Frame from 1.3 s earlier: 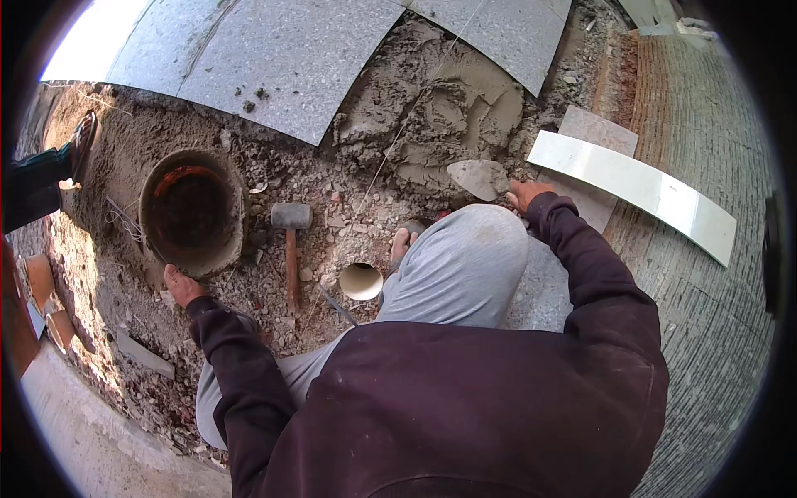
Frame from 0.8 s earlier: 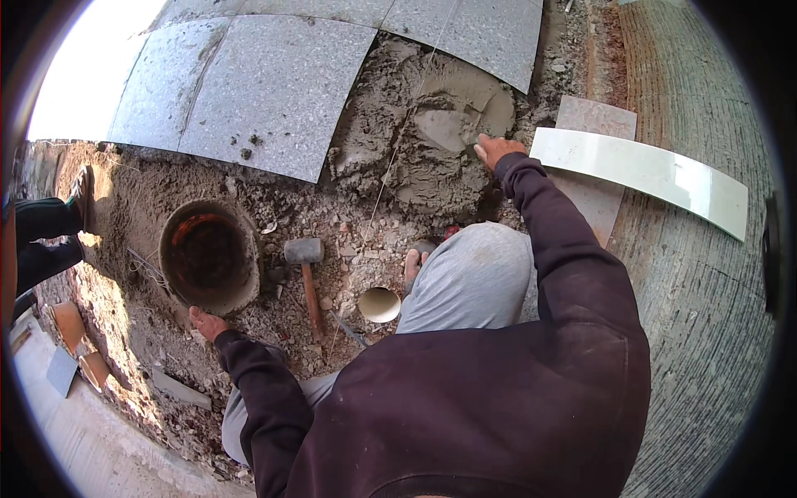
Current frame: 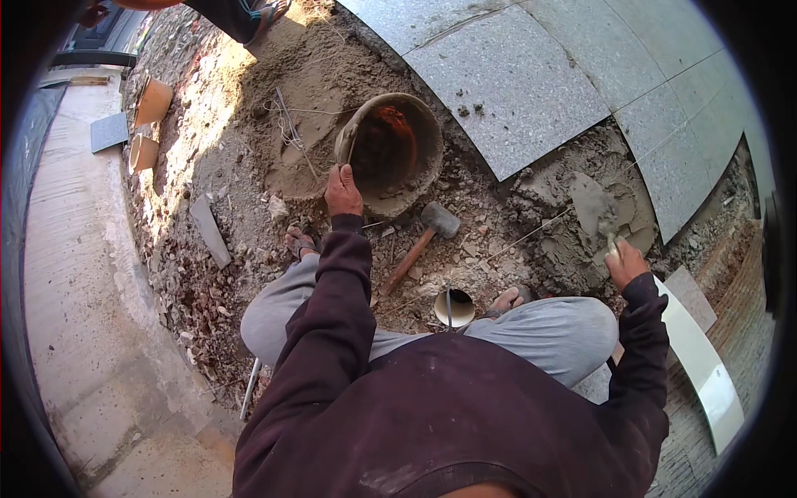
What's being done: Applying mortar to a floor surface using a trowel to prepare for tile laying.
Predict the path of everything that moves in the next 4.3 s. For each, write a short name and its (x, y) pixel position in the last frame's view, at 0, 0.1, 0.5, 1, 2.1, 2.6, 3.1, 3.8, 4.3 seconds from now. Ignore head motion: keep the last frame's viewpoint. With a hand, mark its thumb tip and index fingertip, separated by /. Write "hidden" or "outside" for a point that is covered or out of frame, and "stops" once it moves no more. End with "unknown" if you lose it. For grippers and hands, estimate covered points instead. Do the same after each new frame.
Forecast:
metal trowel with wooden handle: (598, 214) (538, 182) (410, 137) (379, 170) (359, 192) (552, 149) (602, 268) (624, 230) (592, 266)
mortar-coated orange bucket: (389, 152) (397, 154) (397, 150) (389, 143) (369, 155) (356, 151) (355, 154) (351, 155) (358, 156)
left hand: (347, 166)/(342, 168) (367, 159)/(360, 159) (368, 160)/(357, 151) (351, 148)/(343, 142) (328, 192)/(330, 193) (314, 186)/(313, 188) (311, 186)/(306, 189) (309, 181)/(305, 188) (314, 184)/(312, 188)
right hand: (611, 255)/(616, 250) (565, 218)/(568, 207) (433, 159)/(435, 160) (404, 177)/(409, 178) (367, 223)/(370, 220) (588, 225)/(577, 207) (598, 313)/(603, 308) (626, 253)/(629, 258) (589, 283)/(582, 295)

